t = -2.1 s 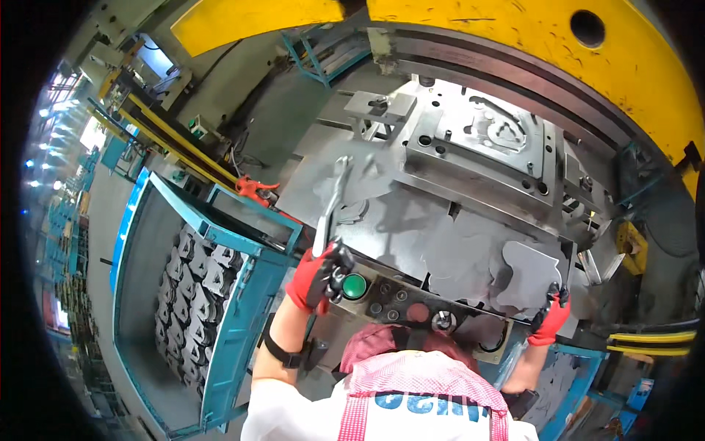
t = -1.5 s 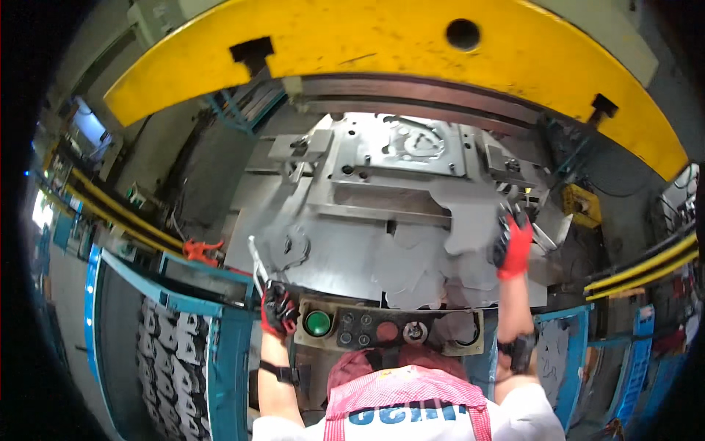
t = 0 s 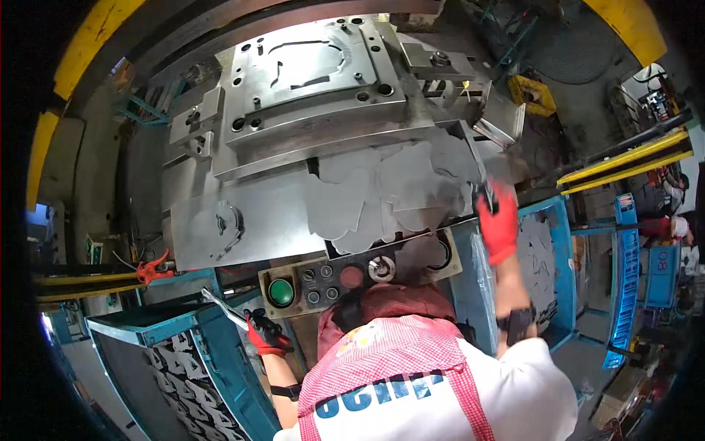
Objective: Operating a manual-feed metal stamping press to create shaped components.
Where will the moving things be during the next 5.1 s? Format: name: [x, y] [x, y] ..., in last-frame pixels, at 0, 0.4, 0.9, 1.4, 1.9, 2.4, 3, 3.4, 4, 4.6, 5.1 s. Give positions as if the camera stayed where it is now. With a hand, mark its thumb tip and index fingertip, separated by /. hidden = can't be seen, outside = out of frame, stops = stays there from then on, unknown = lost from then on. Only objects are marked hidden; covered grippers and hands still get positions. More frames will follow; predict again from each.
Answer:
metal magnetic pick-up tool: [228, 312] [231, 299] [235, 312] [241, 292] [258, 283] [260, 284] [255, 281] [258, 280] [228, 287] [297, 95] [219, 220]
flat steel blank 1: [305, 63] [305, 63] [305, 63] [305, 63] [305, 63] [305, 63] [305, 63] [305, 63] [305, 63] [314, 68] [220, 167]
flat steel blank 2: [420, 255] [423, 258] [447, 228] [413, 180] [413, 180] [413, 180] [413, 180] [413, 180] [431, 174] [418, 176] [432, 175]
left hand: [247, 313]/[262, 309] [249, 301]/[262, 309] [249, 311]/[262, 311] [262, 296]/[263, 299] [282, 291]/[269, 291] [285, 291]/[270, 290] [287, 289]/[269, 289] [285, 288]/[268, 291] [269, 301]/[255, 300] [302, 110]/[302, 127] [237, 258]/[242, 255]
right hand: [478, 199]/[488, 182] [438, 247]/[454, 230] [471, 222]/[470, 212] [495, 189]/[505, 184] [442, 242]/[448, 238] [436, 249]/[445, 237] [437, 247]/[449, 237] [438, 249]/[449, 239] [413, 186]/[443, 147] [440, 175]/[449, 162] [467, 171]/[468, 157]

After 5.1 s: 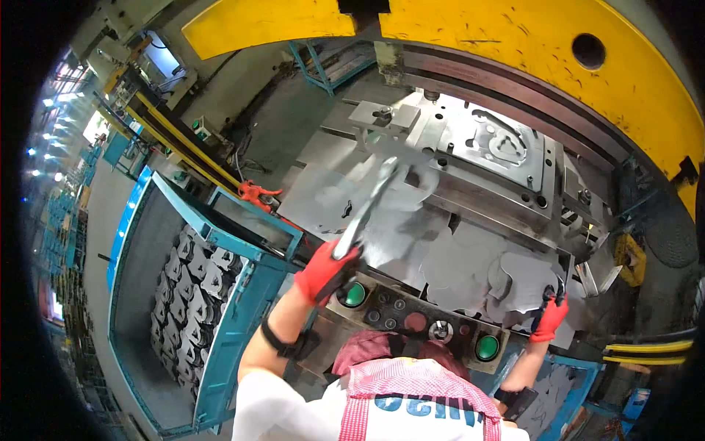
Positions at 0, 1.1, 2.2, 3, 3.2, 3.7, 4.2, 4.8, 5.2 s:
metal magnetic pick-up tool: [365, 211] [296, 272] [332, 271] [330, 268] [319, 272] [316, 267] [473, 161] [352, 211] [322, 234]
flat steel blank 1: [394, 174] [337, 210] [337, 210] [337, 210] [337, 210] [337, 210] [337, 210] [337, 210] hidden
flat steel blank 2: [527, 282] [497, 145] [501, 146] [501, 146] [501, 146] [501, 146] [499, 145] [380, 178] [336, 213]
flat steel blank 3: [449, 265] [449, 265] [449, 265] [449, 265] [449, 265] [455, 264] [525, 280] [531, 276] [547, 270]
left hand: [360, 248]/[361, 248] [306, 294]/[315, 306] [351, 295]/[335, 284] [345, 289]/[334, 286] [338, 292]/[329, 291] [335, 298]/[319, 283] [471, 174]/[466, 189] [349, 247]/[351, 254] [321, 257]/[325, 271]
right hand: [550, 294]/[557, 284] [499, 140]/[517, 135] [483, 346]/[493, 346] [497, 350]/[496, 347] [551, 335]/[575, 332] [427, 266]/[428, 243] [538, 305]/[557, 293] [541, 307]/[548, 284] [577, 285]/[583, 276]

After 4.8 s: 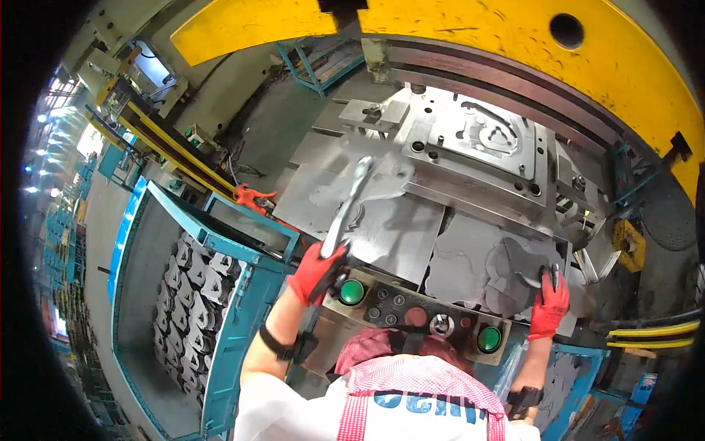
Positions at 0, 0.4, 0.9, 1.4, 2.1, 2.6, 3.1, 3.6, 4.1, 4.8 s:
metal magnetic pick-up tool: [346, 207] [318, 234] [297, 254] [321, 274] [327, 272] [324, 271] [326, 270] [309, 275] [437, 172] [405, 175]
flat steel blank 2: [372, 174] [332, 211] stops
flat steel blank 3: [529, 265] [545, 258] [480, 132] [484, 135] [484, 135] [484, 135] [484, 135] [484, 135] [484, 135] [428, 137]
flat steel blank 4: [509, 270] [509, 270] [509, 270] [509, 270] [509, 270] [509, 270] [509, 270] [506, 265] [522, 264] [527, 279]
left hand: [344, 243]/[346, 251] [318, 257]/[322, 270] [302, 280]/[313, 288] [335, 293]/[327, 291] [348, 295]/[328, 285] [346, 296]/[325, 285] [341, 292]/[331, 286] [327, 304]/[314, 297] [437, 218]/[433, 212] [400, 218]/[400, 233]
right hand: [541, 295]/[546, 272] [576, 271]/[581, 261] [509, 124]/[513, 131] [539, 202]/[554, 184] [486, 336]/[501, 332] [485, 337]/[501, 333] [524, 336]/[534, 332] [502, 280]/[508, 235] [538, 250]/[541, 241] [541, 299]/[548, 287]

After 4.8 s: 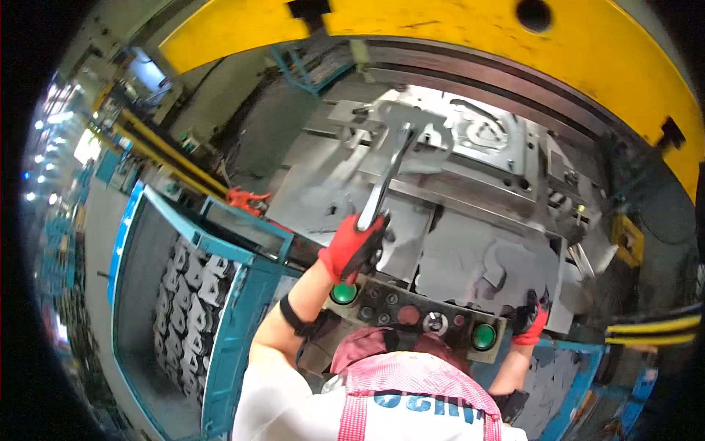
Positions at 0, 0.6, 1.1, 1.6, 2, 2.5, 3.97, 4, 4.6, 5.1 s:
metal magnetic pick-up tool: [388, 176] [310, 240] [292, 269] [324, 273] [323, 274] [320, 272] [450, 150] [454, 150] [327, 203] [303, 231]
flat steel blank 3: [411, 138] [320, 214] [320, 214] [320, 214] [320, 214] [320, 214] [320, 214] [320, 214] [320, 214] hidden
flat steel blank 4: [518, 276] [519, 226] [469, 137] [470, 136] [470, 136] hidden [469, 134] [470, 134] [348, 169] [318, 215]
flat steel blank 5: hidden hidden hidden [499, 270] [499, 270] [499, 270] [518, 266] [516, 265] [517, 209] [480, 135]
left hand: [384, 218]/[385, 233] [310, 258]/[311, 269] [299, 293]/[313, 305] [339, 291]/[330, 286] [342, 295]/[327, 289] [336, 293]/[325, 286] [446, 175]/[444, 191] [452, 170]/[449, 185] [329, 236]/[331, 242] [307, 256]/[310, 270]
right hand: [532, 296]/[540, 283] [551, 248]/[553, 237] [478, 133]/[496, 135] [548, 317]/[565, 314] [480, 336]/[492, 331] [480, 335]/[493, 331] [542, 272]/[545, 261] [537, 278]/[541, 267] [545, 234]/[553, 212] [504, 134]/[507, 132]

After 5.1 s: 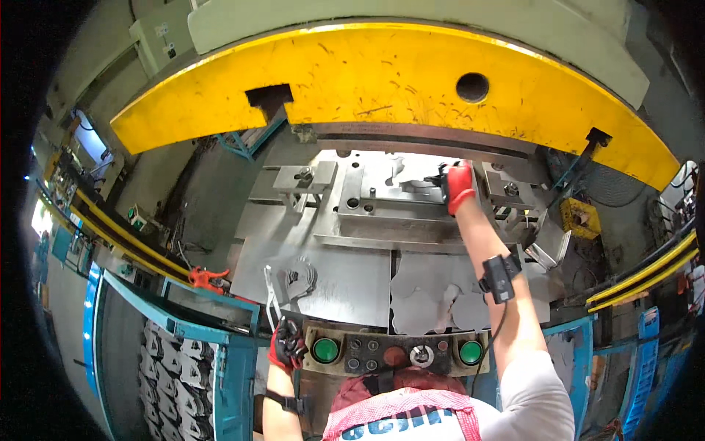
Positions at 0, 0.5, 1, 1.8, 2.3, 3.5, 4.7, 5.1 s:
metal magnetic pick-up tool: [272, 298] [272, 342] [288, 332] [274, 339] [393, 202] [396, 195] [381, 200] [257, 325]
flat steel blank 5: [422, 171] [415, 172] [415, 172] [413, 173] [404, 172] [415, 175] stops
left hand: [281, 322]/[288, 334] [296, 354]/[296, 357] [307, 344]/[298, 348] [299, 355]/[294, 354] [391, 229]/[390, 238] [394, 218]/[398, 238] [372, 222]/[379, 231] [292, 340]/[287, 338]
right hand: [444, 164]/[447, 162] [439, 198]/[450, 177] [464, 216]/[472, 191] [396, 176]/[403, 161] [482, 258]/[484, 235] [494, 283]/[496, 262] [510, 297]/[511, 278] [543, 336]/[548, 332]

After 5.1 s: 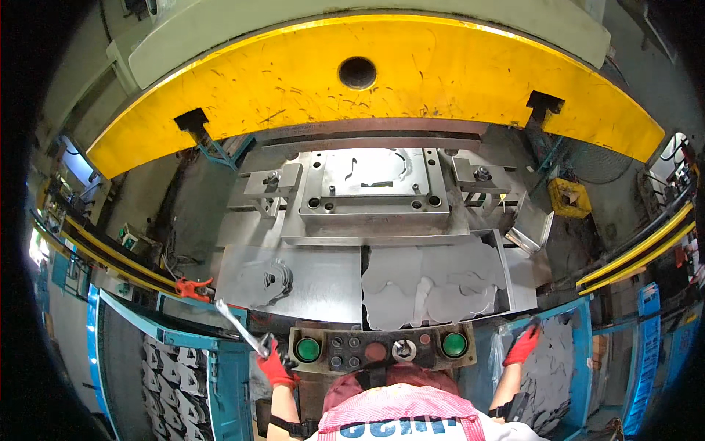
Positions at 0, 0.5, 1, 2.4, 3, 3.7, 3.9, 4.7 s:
metal magnetic pick-up tool: [241, 329] [286, 340] [282, 338] [274, 343] [336, 243] [322, 227] [264, 301] [238, 302]
flat steel blank 5: [379, 168] [379, 168] [379, 168] [379, 168] [379, 168] [333, 178] [268, 260] [261, 283]
flat steel blank 6: hidden [395, 276] [395, 276] [400, 275] [411, 282] [449, 278] [449, 279] [438, 251]
left hand: [275, 342]/[271, 340] [304, 352]/[295, 354] [308, 353]/[291, 351] [299, 360]/[289, 361] [351, 285]/[348, 277] [334, 269]/[333, 272] [281, 337]/[276, 329] [251, 319]/[262, 321]
right hand: [533, 325]/[538, 320] [462, 338]/[465, 331] [456, 340]/[466, 331] [395, 280]/[397, 258] [413, 297]/[430, 253] [464, 283]/[466, 265] [469, 284]/[471, 268] [461, 257]/[466, 241]

